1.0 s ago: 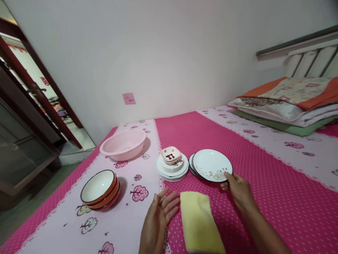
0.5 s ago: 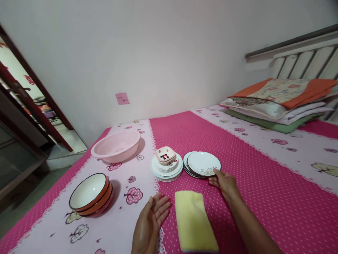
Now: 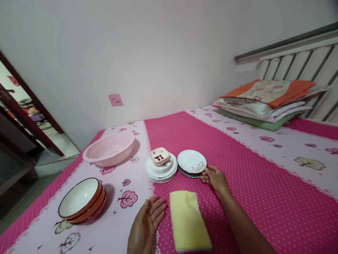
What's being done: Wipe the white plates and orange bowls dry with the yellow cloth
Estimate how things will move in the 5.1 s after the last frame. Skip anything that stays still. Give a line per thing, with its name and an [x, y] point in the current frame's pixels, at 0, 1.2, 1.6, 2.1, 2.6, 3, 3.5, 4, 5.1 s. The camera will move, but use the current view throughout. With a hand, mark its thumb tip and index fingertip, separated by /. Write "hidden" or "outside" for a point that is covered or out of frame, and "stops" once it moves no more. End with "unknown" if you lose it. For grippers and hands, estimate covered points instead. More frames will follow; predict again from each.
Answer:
yellow cloth: [189, 219] [189, 219] [189, 219] [188, 221] [196, 224] [195, 223] [195, 222] [193, 219] [192, 216]
orange bowl with white inside: [80, 198] [80, 198] [80, 198] [80, 198] [80, 198] [80, 198] [81, 199] [79, 204] [148, 190]
stack of orange bowls: [89, 211] [89, 211] [89, 211] [89, 211] [89, 211] [89, 211] [88, 214] [87, 217] [149, 206]
left hand: [151, 200]/[157, 197] [152, 201]/[158, 198] [152, 201]/[158, 198] [170, 204]/[170, 198] [170, 206]/[168, 200] [72, 228]/[70, 228] [80, 208]/[79, 206] [82, 214]/[83, 208] [143, 195]/[145, 188]
right hand: [203, 167]/[205, 166] [196, 173]/[195, 171] [196, 172]/[195, 169] [184, 188]/[190, 197] [181, 191]/[187, 197] stops

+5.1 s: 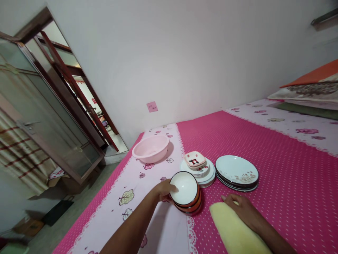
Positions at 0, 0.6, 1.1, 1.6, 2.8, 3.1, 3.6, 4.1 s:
yellow cloth: [236, 230] [237, 231] [235, 229] [233, 227] [245, 233] [245, 233] [245, 233] hidden
orange bowl with white inside: [184, 188] [185, 188] [185, 189] [182, 193] [209, 210] [220, 208] [225, 205] [201, 195]
stack of orange bowls: [189, 202] [191, 203] [174, 188] stops
left hand: [179, 192]/[181, 186] [182, 194]/[178, 186] [180, 196]/[174, 182] [173, 194]/[167, 178] [194, 205]/[183, 184] [195, 198]/[193, 178] [203, 217]/[210, 184] [180, 199]/[185, 187]
right hand: [222, 197]/[231, 206] [221, 197]/[232, 205] [221, 196]/[229, 206] [220, 196]/[232, 205] [221, 199]/[214, 190] [228, 192]/[220, 180] [235, 189]/[228, 182] unknown

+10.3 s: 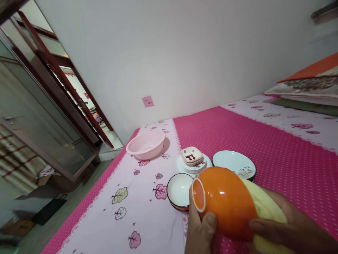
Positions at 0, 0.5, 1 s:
yellow cloth: [267, 212] [249, 219] [273, 217]
orange bowl with white inside: [226, 202] [219, 199] [231, 203]
left hand: [198, 201]/[204, 177] [196, 192]/[215, 182] [196, 191]/[208, 183]
right hand: [244, 214]/[219, 186] [230, 237]/[214, 200] [267, 226]/[219, 196]

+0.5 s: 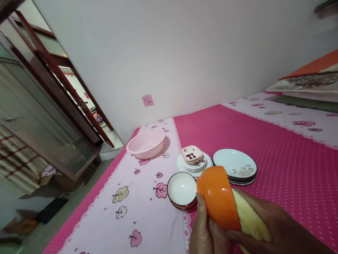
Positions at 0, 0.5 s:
yellow cloth: [250, 217] [274, 215]
orange bowl with white inside: [219, 198] [231, 202]
left hand: [196, 191]/[215, 181] [196, 190]/[208, 182]
right hand: [230, 236]/[215, 199] [268, 225]/[220, 194]

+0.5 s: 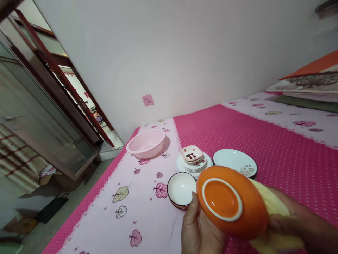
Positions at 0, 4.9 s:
orange bowl with white inside: [231, 202] [222, 219]
left hand: [196, 190]/[208, 182] [202, 205]/[203, 233]

